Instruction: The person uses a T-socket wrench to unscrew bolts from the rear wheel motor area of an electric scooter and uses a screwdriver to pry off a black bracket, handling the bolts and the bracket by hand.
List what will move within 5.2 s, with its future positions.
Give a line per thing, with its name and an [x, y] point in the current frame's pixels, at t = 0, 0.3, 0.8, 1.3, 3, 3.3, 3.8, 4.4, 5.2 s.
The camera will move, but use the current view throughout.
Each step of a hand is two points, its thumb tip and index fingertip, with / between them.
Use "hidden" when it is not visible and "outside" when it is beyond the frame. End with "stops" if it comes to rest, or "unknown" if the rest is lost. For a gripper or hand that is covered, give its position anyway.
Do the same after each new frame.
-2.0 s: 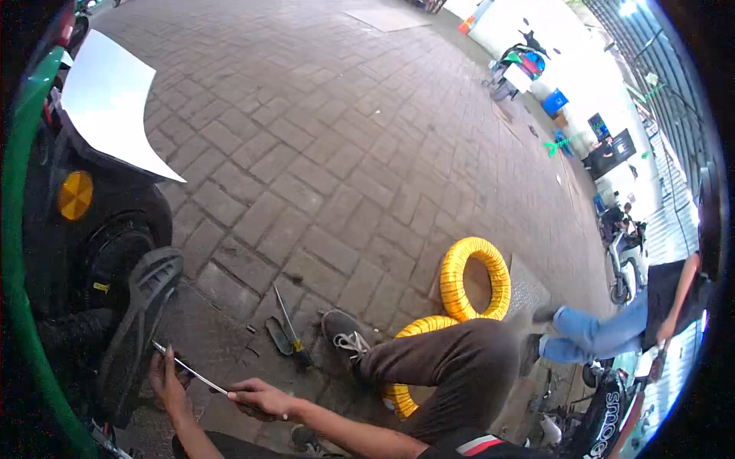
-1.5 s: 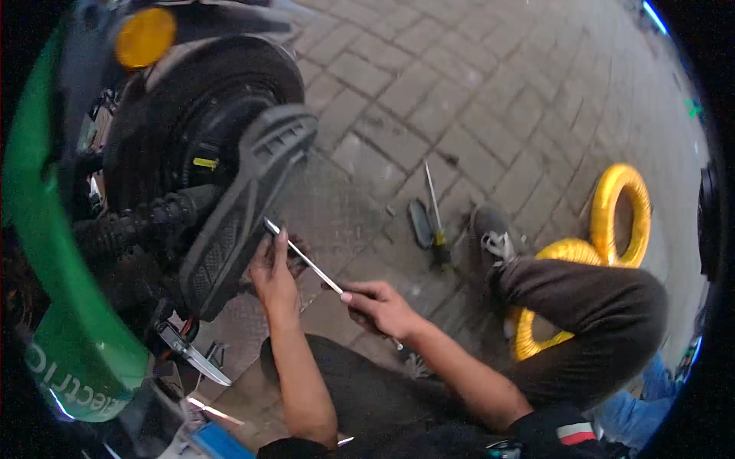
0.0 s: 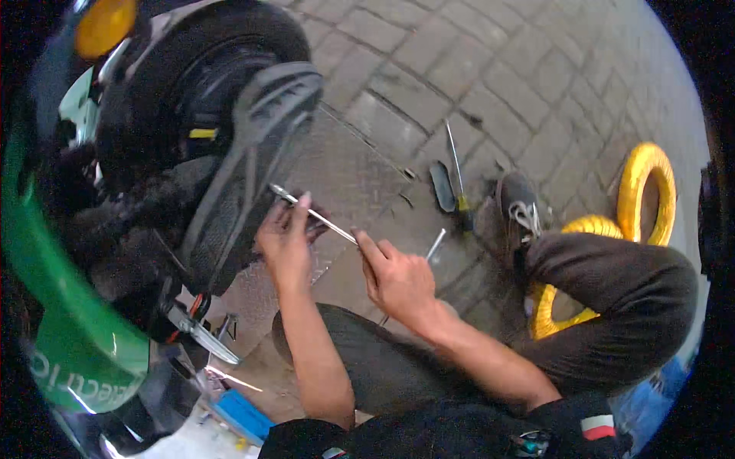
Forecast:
steel T-socket wrench: [342, 233] [343, 245] [354, 225] [359, 212] [360, 220] [354, 228] [357, 228] [368, 224] [414, 228]
left hand: [304, 199]/[306, 202] [307, 204]/[316, 201] [312, 185]/[323, 189] [323, 192]/[327, 190] [315, 185]/[320, 190] [306, 191]/[320, 201] [305, 194]/[318, 196] [311, 190]/[321, 185] [291, 194]/[302, 182]
right hand: [368, 270]/[364, 241] [369, 266]/[373, 265] [374, 249]/[370, 244] [383, 241]/[366, 231] [367, 249]/[376, 240] [356, 243]/[375, 243] [361, 238]/[363, 243] [367, 240]/[382, 229] [415, 238]/[415, 238]

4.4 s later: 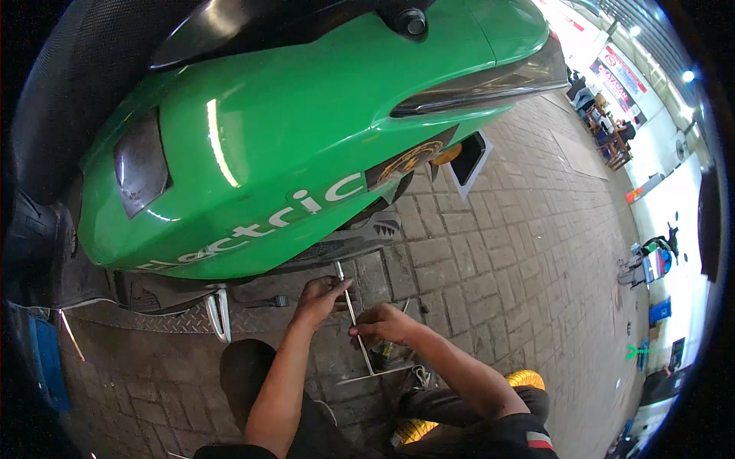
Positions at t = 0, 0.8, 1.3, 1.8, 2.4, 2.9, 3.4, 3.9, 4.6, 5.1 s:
steel T-socket wrench: [355, 322] [348, 347] [356, 337] stops
large black plastic swingarm cover: [339, 246] [339, 246] [323, 247] [322, 248] [326, 244] [347, 241] [345, 253] [330, 265] [268, 275] [353, 216]
left hand: [345, 281]/[346, 282] [323, 271]/[329, 269] [293, 264]/[285, 257] [281, 263]/[297, 254] [285, 289]/[313, 264] [301, 281]/[323, 259] [315, 271]/[330, 245] [299, 284]/[298, 262] [265, 299]/[260, 293] [295, 267]/[326, 228]
right hand: [353, 330]/[356, 331] [345, 354]/[342, 354] [363, 301]/[368, 297] [363, 281]/[361, 277] [365, 286]/[364, 281] [370, 284]/[367, 279] [381, 291]/[375, 291] [379, 283]/[377, 286] [381, 275]/[379, 274] [379, 294]/[377, 292]

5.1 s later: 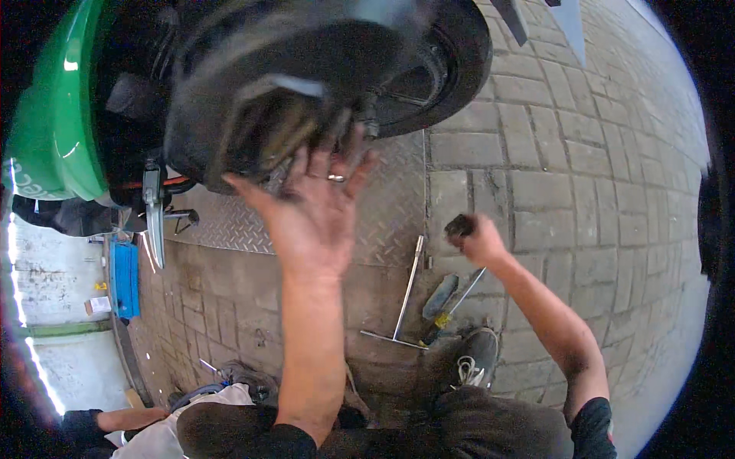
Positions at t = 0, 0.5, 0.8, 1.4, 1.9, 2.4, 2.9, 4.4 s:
steel T-socket wrench: [408, 290] [408, 290] [408, 290] [409, 291] [409, 290] [411, 281] [404, 278] [356, 234]
large black plastic swingarm cover: [281, 86] [264, 79] stops
small black oval bracket: [440, 297] [440, 297] [358, 261] [328, 267] [258, 243] stops
left hand: [226, 178]/[306, 120] [251, 199]/[303, 176] [369, 254]/[365, 249] [319, 272]/[313, 263] [257, 252]/[255, 251] [391, 298]/[375, 281] [411, 300]/[400, 286] [360, 222]/[368, 205]
right hand: [451, 238]/[450, 234] [450, 288]/[442, 276] [452, 285]/[444, 278] [416, 282]/[422, 269] [405, 290]/[418, 288] [413, 305]/[420, 299] [410, 327]/[419, 311] [353, 283]/[359, 267]

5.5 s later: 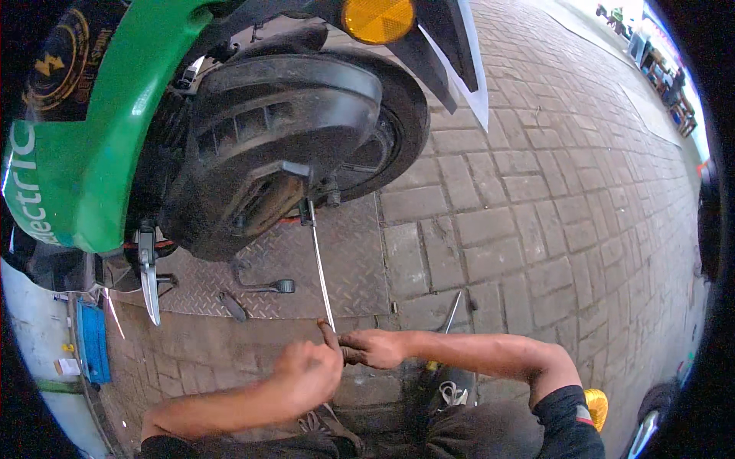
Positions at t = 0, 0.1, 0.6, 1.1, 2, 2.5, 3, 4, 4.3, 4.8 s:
steel T-socket wrench: [325, 296] [327, 295] [321, 287] [319, 282] [316, 286] [315, 284] [312, 285] [311, 288] [327, 287] [321, 291]
left hand: [341, 380]/[327, 355] [334, 365]/[326, 354] [320, 354]/[320, 333] [353, 354]/[356, 327] [312, 255]/[314, 257] [315, 250]/[317, 253] [309, 246]/[314, 249] [310, 250]/[312, 252] [335, 246]/[320, 241] [322, 245]/[327, 251]
right hand: [342, 356]/[337, 351] [345, 354]/[340, 348] [332, 352]/[341, 351] [323, 342]/[323, 341] [340, 324]/[322, 331] [332, 352]/[332, 338] [316, 343]/[320, 343] [317, 310]/[316, 316] [328, 312]/[329, 315] [321, 331]/[327, 321]

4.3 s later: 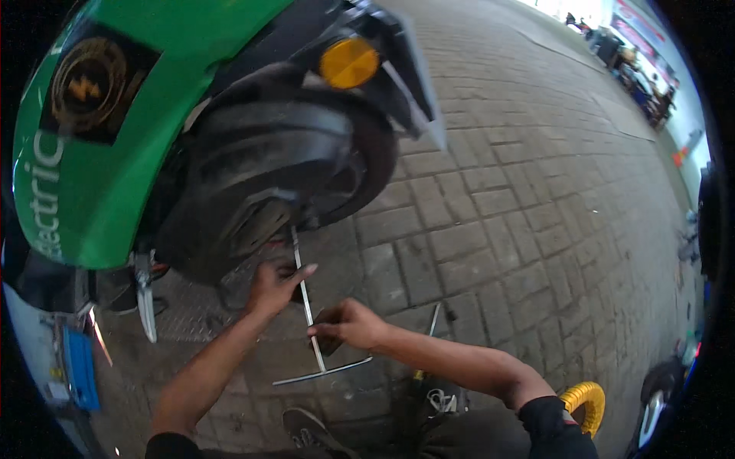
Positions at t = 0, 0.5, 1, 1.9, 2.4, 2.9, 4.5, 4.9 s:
steel T-socket wrench: [308, 310] [303, 314] [309, 309] [309, 317] [304, 335] [296, 300] [296, 312] [298, 304]
left hand: [312, 271]/[297, 268] [299, 271]/[305, 277] [298, 267]/[309, 270] [295, 262]/[306, 270] [284, 265]/[291, 260] [278, 254]/[287, 257] [274, 254]/[275, 251] [277, 258]/[267, 245]
right hand: [311, 332]/[313, 336] [307, 351]/[312, 342] [311, 351]/[321, 338] [307, 361]/[320, 363] [318, 344]/[298, 356] [309, 360]/[313, 353] [320, 361]/[303, 370] [311, 358]/[320, 342]

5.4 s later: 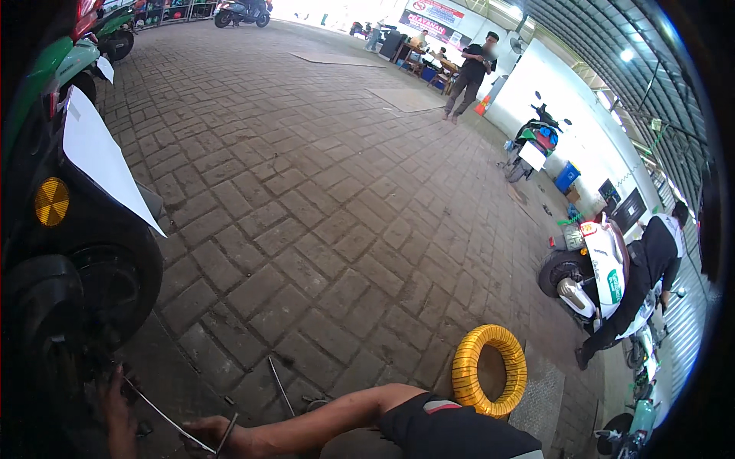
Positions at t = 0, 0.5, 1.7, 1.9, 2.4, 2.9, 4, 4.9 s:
left hand: [116, 369]/[109, 360] [115, 372]/[107, 364] [115, 370]/[110, 365] [116, 369]/[111, 362] [114, 371]/[107, 361] [126, 363]/[123, 357] [125, 369]/[126, 370] [128, 379]/[137, 378]
right hand: [190, 447]/[183, 449] [205, 455]/[191, 444] [200, 446]/[191, 450] [192, 442]/[184, 441] [204, 430]/[191, 435] [202, 428]/[200, 417] [195, 448]/[196, 448] [175, 441]/[183, 443]

